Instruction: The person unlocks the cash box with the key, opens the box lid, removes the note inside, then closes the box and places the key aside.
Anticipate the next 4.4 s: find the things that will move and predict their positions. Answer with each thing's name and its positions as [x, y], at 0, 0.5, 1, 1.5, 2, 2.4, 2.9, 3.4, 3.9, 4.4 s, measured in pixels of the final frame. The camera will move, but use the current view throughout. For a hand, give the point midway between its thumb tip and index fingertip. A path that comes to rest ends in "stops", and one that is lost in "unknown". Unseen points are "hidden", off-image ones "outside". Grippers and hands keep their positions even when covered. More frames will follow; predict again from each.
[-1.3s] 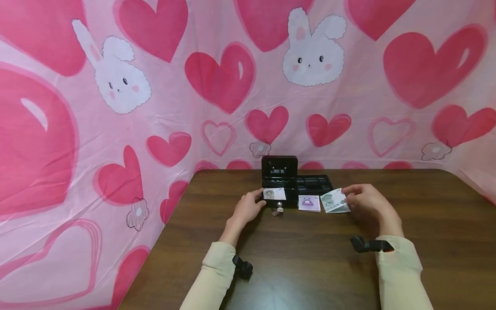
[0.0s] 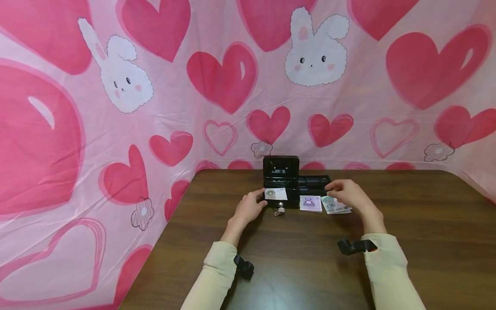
right hand: [329, 193] [318, 191] [314, 191] [302, 189] [293, 189] [289, 190] [285, 193] [282, 195] [280, 191] [284, 188]

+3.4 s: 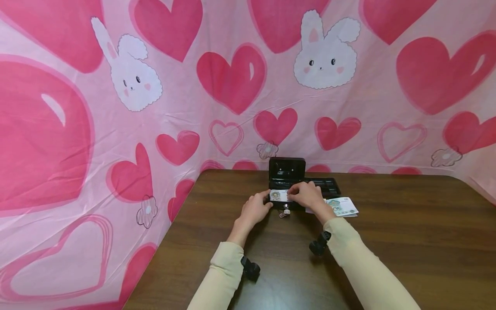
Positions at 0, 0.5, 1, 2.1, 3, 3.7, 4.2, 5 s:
brown banknote: [280, 195] [280, 194] [282, 191] [295, 185] [304, 192] [313, 203] [317, 213] [322, 223]
right hand: [288, 197] [286, 193] [290, 190] [304, 183] [314, 187] [323, 197] [326, 207] [329, 218]

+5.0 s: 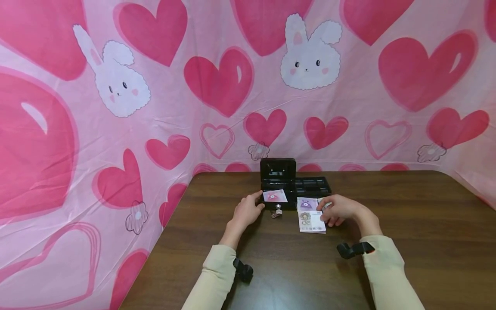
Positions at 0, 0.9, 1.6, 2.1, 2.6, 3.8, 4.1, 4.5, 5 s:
pink banknote: [274, 196] [274, 196] [274, 196] [275, 196] [274, 196] [271, 191] [275, 186] [279, 184] [287, 182]
right hand: [320, 217] [306, 195] [288, 191] [283, 195] [281, 195] [277, 187] [282, 182] [288, 180] [298, 177]

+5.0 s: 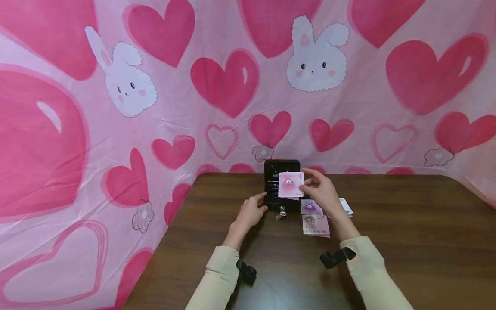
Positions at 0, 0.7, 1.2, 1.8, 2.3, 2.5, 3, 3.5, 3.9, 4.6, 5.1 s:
pink banknote: [291, 184] [312, 190] [324, 197] [338, 210] [346, 223] stops
right hand: [302, 179] [322, 183] [333, 186] [347, 200] [351, 213] [351, 215] [342, 196] [332, 194] [334, 190] stops

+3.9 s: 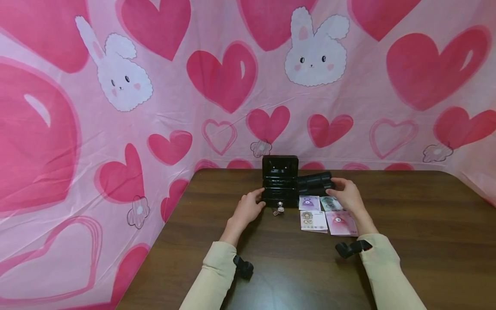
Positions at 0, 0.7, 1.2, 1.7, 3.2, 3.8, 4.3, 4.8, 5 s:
black coin tray: [315, 183] [317, 182] [318, 182] [315, 180] [281, 189] stops
right hand: [332, 186] [334, 185] [335, 184] [332, 182] [296, 191] [295, 196] [300, 190] [300, 172] [302, 163]

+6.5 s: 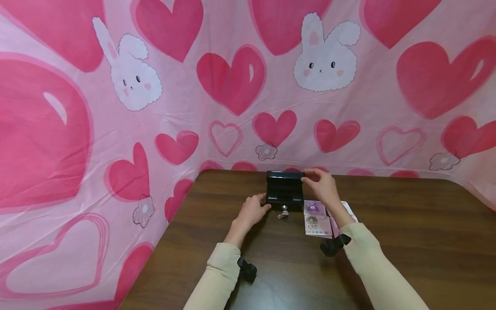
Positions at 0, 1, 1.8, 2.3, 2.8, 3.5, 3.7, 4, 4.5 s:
right hand: [305, 175] [304, 196] [304, 199] [298, 202] [288, 214] [285, 213] stops

